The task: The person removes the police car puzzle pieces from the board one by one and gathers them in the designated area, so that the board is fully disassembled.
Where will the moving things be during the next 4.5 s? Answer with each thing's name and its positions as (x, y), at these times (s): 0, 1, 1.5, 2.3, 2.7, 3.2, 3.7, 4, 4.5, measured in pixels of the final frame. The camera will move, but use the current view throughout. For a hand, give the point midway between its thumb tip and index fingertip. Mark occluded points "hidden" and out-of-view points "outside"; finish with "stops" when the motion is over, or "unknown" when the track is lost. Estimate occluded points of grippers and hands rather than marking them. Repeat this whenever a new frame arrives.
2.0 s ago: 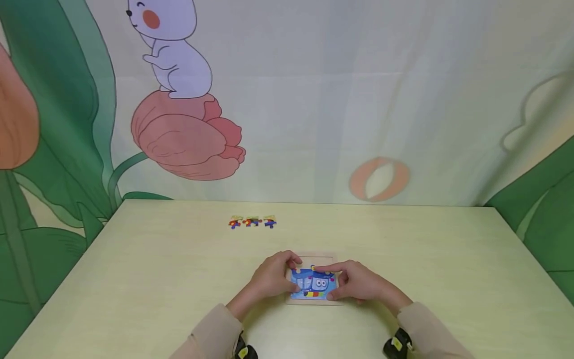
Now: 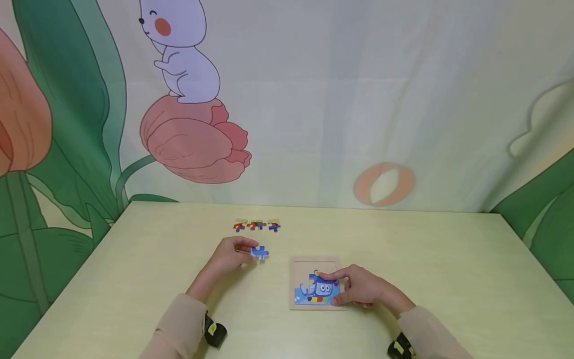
blue puzzle piece with car rear: (259, 252) (237, 237) stops
left hand: (260, 247) (239, 231) (239, 231) (240, 220) (242, 220) (241, 221) (242, 220) (242, 222) (239, 229)

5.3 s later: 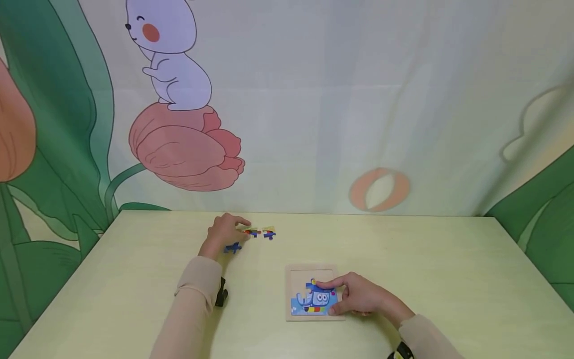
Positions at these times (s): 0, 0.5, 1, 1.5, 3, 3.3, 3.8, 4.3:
left hand: (253, 226) (260, 225) (271, 229) (272, 224) (315, 280) stops

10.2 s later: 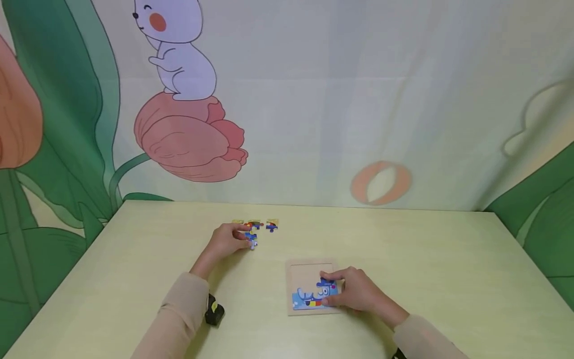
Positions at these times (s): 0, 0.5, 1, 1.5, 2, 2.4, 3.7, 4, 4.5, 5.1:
blue puzzle piece with pink spot: (327, 285) (327, 285) (327, 285) (327, 285) (327, 285) (327, 285) (329, 281) (329, 274) (280, 247) (270, 240)
left hand: (254, 232) (254, 231) (252, 231) (270, 254) (309, 274) (322, 275) (326, 275) (324, 267) (282, 242) (272, 233)

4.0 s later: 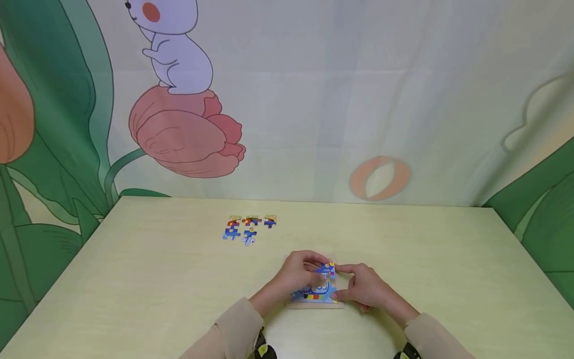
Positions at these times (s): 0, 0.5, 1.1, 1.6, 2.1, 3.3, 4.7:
blue puzzle piece with pink spot: (327, 270) (278, 244) (268, 236) stops
left hand: (323, 263) (280, 239) (270, 230) (271, 229) (268, 229) (276, 240) (301, 282)

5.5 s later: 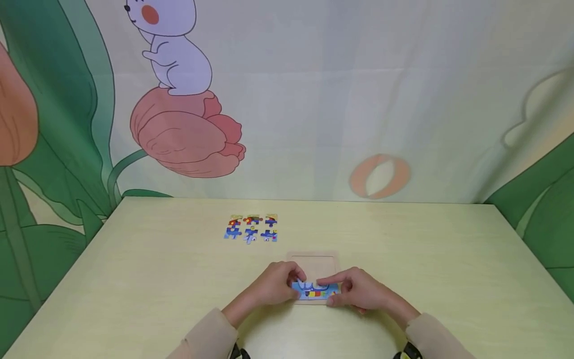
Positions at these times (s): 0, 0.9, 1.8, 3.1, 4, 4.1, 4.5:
light blue corner puzzle piece: (298, 289) (269, 270) (226, 250) stops
left hand: (302, 280) (271, 262) (233, 241) (235, 241) (306, 275) (309, 276) (315, 280)

